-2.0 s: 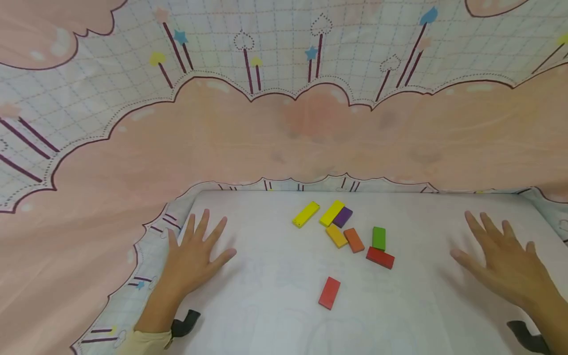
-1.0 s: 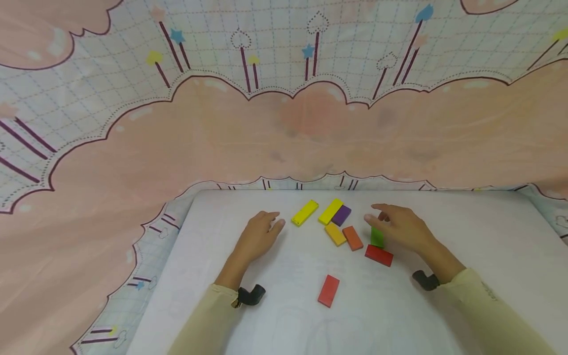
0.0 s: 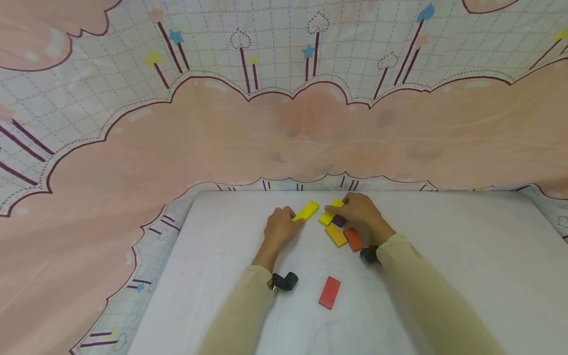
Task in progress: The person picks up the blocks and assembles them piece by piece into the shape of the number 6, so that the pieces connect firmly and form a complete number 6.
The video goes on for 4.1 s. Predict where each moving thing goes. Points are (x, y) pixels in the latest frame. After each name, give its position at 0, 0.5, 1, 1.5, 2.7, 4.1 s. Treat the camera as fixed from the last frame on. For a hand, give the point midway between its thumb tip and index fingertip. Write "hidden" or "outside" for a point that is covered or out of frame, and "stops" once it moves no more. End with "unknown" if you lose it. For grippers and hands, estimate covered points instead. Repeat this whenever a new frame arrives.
long yellow block: (306, 213) (299, 220) (295, 242) (294, 247) stops
long yellow block: (331, 212) (331, 211) (322, 210) (309, 223) (310, 218) (308, 216)
left hand: (293, 220) (285, 230) (293, 235) (290, 236) (289, 242) (287, 244)
right hand: (330, 209) (328, 210) (318, 202) (305, 214) stops

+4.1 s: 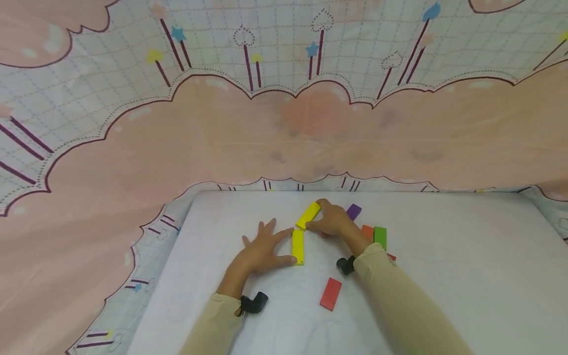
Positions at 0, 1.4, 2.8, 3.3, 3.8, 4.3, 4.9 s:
right hand: (306, 215) (305, 213) (306, 212) (309, 233) (320, 274) (326, 283) (327, 286)

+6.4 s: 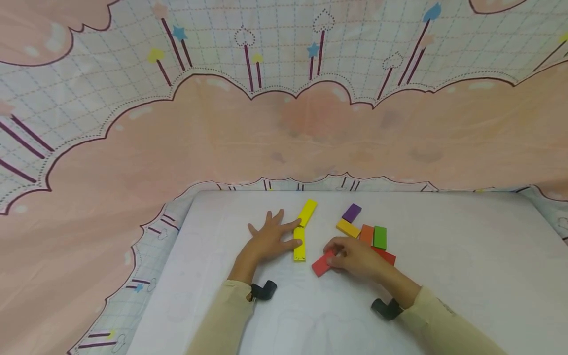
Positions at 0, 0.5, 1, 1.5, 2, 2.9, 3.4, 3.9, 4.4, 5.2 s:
amber block: (348, 228) (348, 228) (348, 228) (348, 228) (348, 228) (348, 228) (347, 229) (348, 229) (346, 232) (343, 243)
right hand: (319, 257) (316, 255) (315, 257) (316, 257) (317, 257) (323, 242) (343, 226) (345, 230) (343, 232) (335, 242)

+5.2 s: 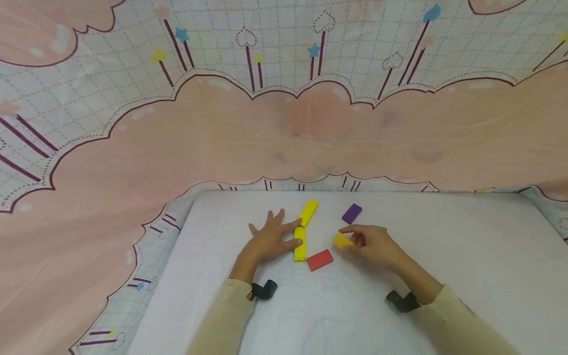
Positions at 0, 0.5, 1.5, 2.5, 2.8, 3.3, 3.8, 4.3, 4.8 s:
amber block: (343, 243) (348, 257) stops
right hand: (336, 241) (337, 252) (338, 255) (337, 257) (340, 259) (339, 259) (338, 259) (338, 259) (340, 255)

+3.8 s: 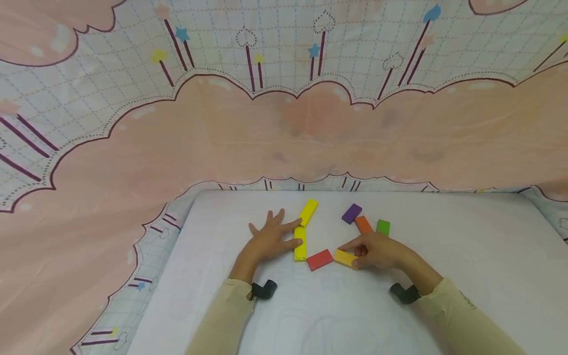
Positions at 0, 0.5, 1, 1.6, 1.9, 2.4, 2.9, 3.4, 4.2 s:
right hand: (338, 259) (338, 259) (339, 255) (372, 238) (380, 243) (384, 247) (383, 250) (382, 255) (377, 250)

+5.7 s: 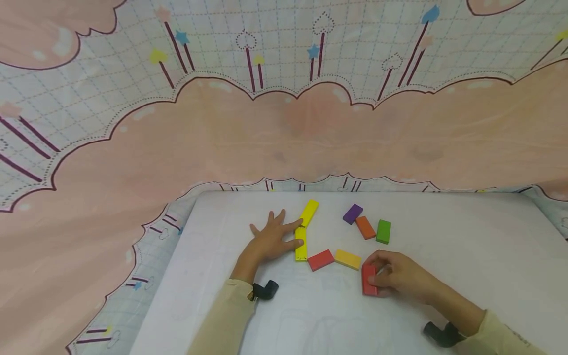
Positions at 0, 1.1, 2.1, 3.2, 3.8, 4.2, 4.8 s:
right hand: (360, 274) (357, 287) (358, 284) (358, 282) (363, 259) (374, 235) (377, 226)

